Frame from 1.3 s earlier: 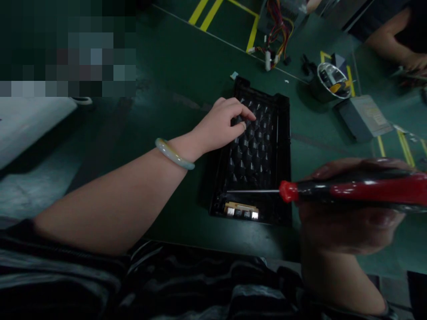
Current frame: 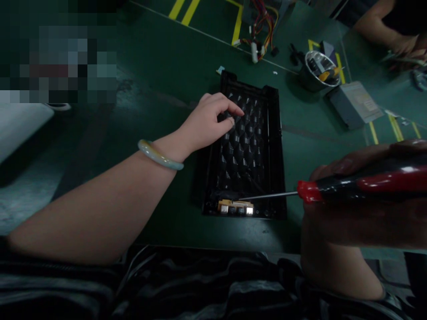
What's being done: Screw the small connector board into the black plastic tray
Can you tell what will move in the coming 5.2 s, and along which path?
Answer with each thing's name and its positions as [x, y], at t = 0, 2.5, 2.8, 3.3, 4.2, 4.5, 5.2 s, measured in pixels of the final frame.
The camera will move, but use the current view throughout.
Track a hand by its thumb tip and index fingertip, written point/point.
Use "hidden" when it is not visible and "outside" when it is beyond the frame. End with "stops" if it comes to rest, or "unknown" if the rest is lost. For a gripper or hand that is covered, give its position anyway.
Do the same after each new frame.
red and black screwdriver: [350, 186] hidden hidden hidden [320, 181] [318, 169] [324, 169]
left hand: [232, 121]/[241, 117] [224, 186]/[225, 184] [226, 193]/[222, 189] [225, 194]/[221, 188] [225, 195]/[217, 185] [223, 198]/[216, 192] [223, 193]/[216, 190]

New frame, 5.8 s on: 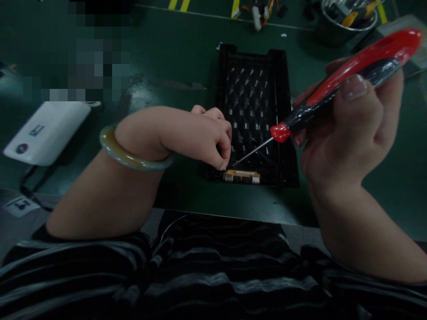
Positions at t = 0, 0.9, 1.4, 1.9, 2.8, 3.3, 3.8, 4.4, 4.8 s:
red and black screwdriver: [326, 98] [324, 106] [330, 107] [330, 106] [354, 108] [343, 107] [346, 117] [346, 112] [346, 113]
right hand: [351, 84]/[339, 73] [360, 89]/[361, 66] [370, 85]/[362, 64] [376, 82]/[370, 60] unknown

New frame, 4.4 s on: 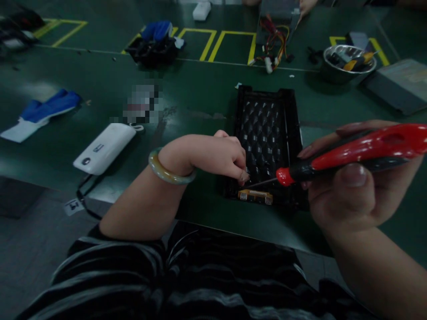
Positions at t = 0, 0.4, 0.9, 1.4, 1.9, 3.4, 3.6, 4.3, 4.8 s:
red and black screwdriver: [335, 160] [337, 159] [342, 168] [329, 163] [319, 157] [400, 127] [394, 129] [380, 129] [368, 131]
left hand: [248, 178]/[238, 181] [249, 180]/[238, 181] [250, 182]/[240, 181] [247, 186]/[241, 182] [244, 187]/[240, 183] [259, 159]/[268, 163] [260, 158]/[268, 160] [260, 159]/[275, 162] [260, 161]/[262, 161]
right hand: [340, 169]/[366, 129] [329, 164]/[354, 127] [309, 178]/[359, 138] [310, 172]/[350, 130] [299, 165]/[343, 124] [366, 110]/[394, 109] [352, 115]/[384, 111] [342, 118]/[369, 114] [334, 120]/[359, 116]

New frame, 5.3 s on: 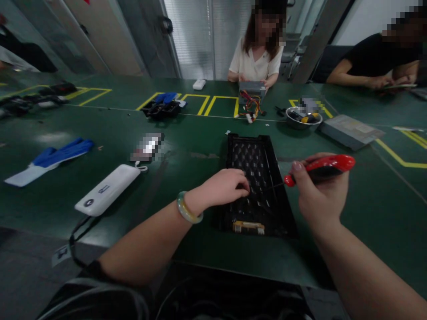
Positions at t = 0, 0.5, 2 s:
red and black screwdriver: [312, 172] [312, 172] [338, 194]
left hand: [249, 193]/[249, 193] [260, 216]/[256, 217] [262, 216]/[264, 221]
right hand: [293, 165]/[309, 162] [291, 166]/[307, 162] [309, 185]/[319, 178]

